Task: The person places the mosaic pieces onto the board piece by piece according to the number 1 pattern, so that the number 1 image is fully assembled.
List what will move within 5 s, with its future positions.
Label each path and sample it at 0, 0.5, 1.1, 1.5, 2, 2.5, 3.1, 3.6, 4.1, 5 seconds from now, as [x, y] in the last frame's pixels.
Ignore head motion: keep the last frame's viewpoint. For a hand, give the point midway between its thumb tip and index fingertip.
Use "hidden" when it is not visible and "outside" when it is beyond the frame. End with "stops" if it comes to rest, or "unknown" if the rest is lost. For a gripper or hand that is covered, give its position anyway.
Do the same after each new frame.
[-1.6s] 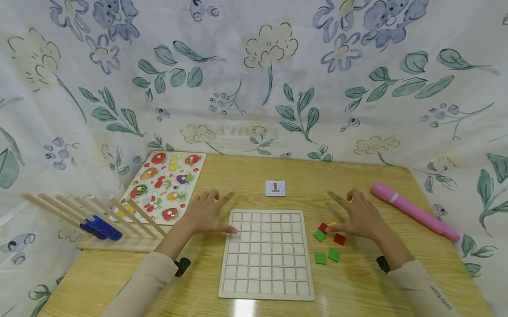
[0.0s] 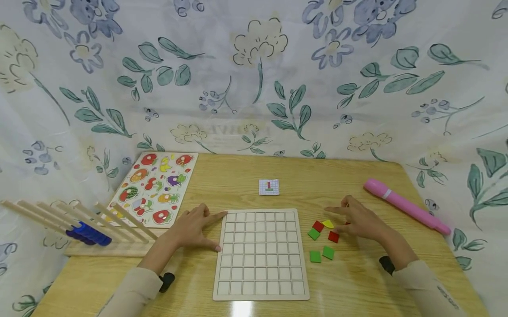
yellow triangular tile: [328, 224] [328, 224] [328, 226] [328, 226] [327, 226] [321, 224] [300, 224] [278, 223] [259, 224] [251, 224]
right hand: [324, 220] [324, 222] [326, 228] [322, 225] [324, 228] [319, 228] [297, 227] [276, 225] [257, 225] [248, 226]

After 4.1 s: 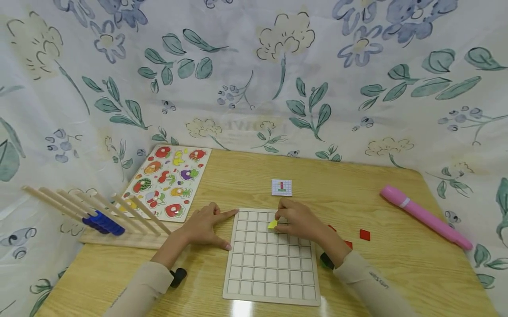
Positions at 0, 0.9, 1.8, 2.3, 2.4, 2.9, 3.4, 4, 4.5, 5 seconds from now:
yellow triangular tile: [272, 225] [264, 225] stops
right hand: [270, 226] [261, 226] [259, 227] [279, 227] [283, 228] [306, 229] [320, 232] [328, 229] [327, 232] [327, 233]

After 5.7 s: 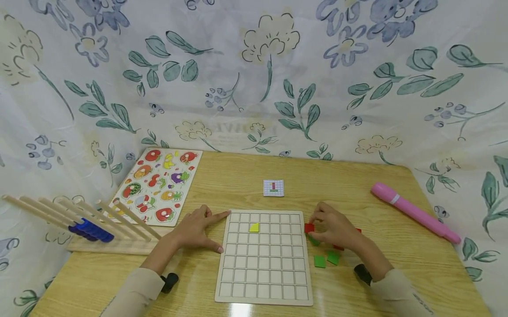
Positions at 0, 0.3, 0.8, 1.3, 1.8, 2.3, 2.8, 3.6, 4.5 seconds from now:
red square tile: [310, 228] [302, 229] [289, 228] [275, 226] [265, 227] stops
right hand: [304, 231] [296, 232] [283, 230] [270, 228] [261, 228] [260, 229] [259, 229] [275, 228] [305, 232]

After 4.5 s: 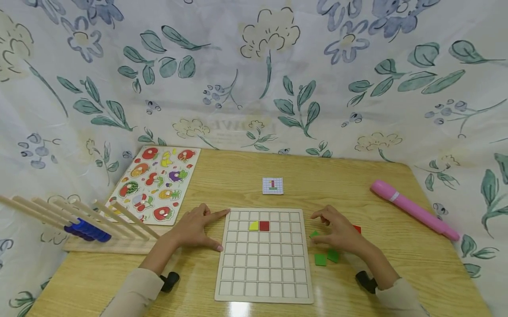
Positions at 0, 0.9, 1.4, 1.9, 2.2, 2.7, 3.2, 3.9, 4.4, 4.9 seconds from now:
red square tile: [356, 230] [356, 230] [356, 230] [356, 230] [357, 231] [356, 231] [338, 232] [297, 236] [273, 236] [264, 237]
right hand: [305, 230] [339, 227] [349, 229] [350, 232] [350, 233] [349, 234] [331, 236] [291, 239] [266, 238] [257, 238]

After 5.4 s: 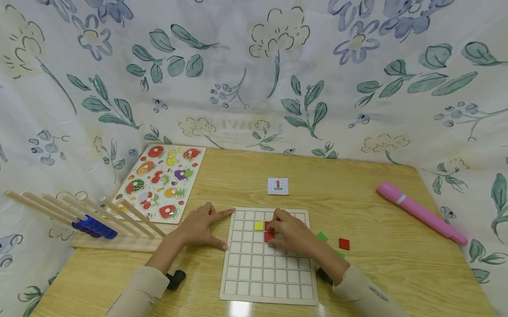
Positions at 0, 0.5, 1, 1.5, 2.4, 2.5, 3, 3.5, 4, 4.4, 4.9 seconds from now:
red square tile: [344, 244] [344, 244] [344, 244] [344, 244] [345, 243] [345, 243] [343, 242] [333, 245] [314, 247] [297, 248] [279, 250]
right hand: [264, 238] [280, 240] [304, 242] [329, 240] [338, 246] [338, 246] [337, 247] [326, 248] [308, 251] [291, 251] [274, 253]

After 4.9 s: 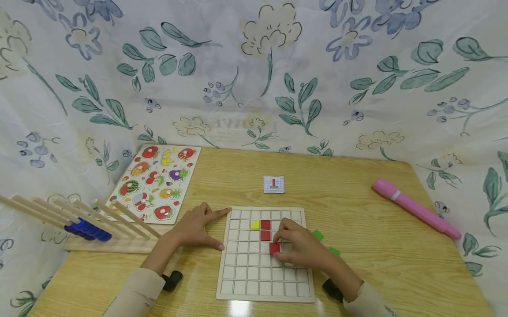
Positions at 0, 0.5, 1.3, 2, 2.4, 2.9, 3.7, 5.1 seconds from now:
green square tile: [317, 235] [317, 235] [317, 235] [317, 235] [317, 235] [317, 235] [320, 238] [297, 247]
right hand: [270, 251] [262, 248] [259, 250] [278, 249] [297, 244] [310, 238] [313, 239] [290, 250]

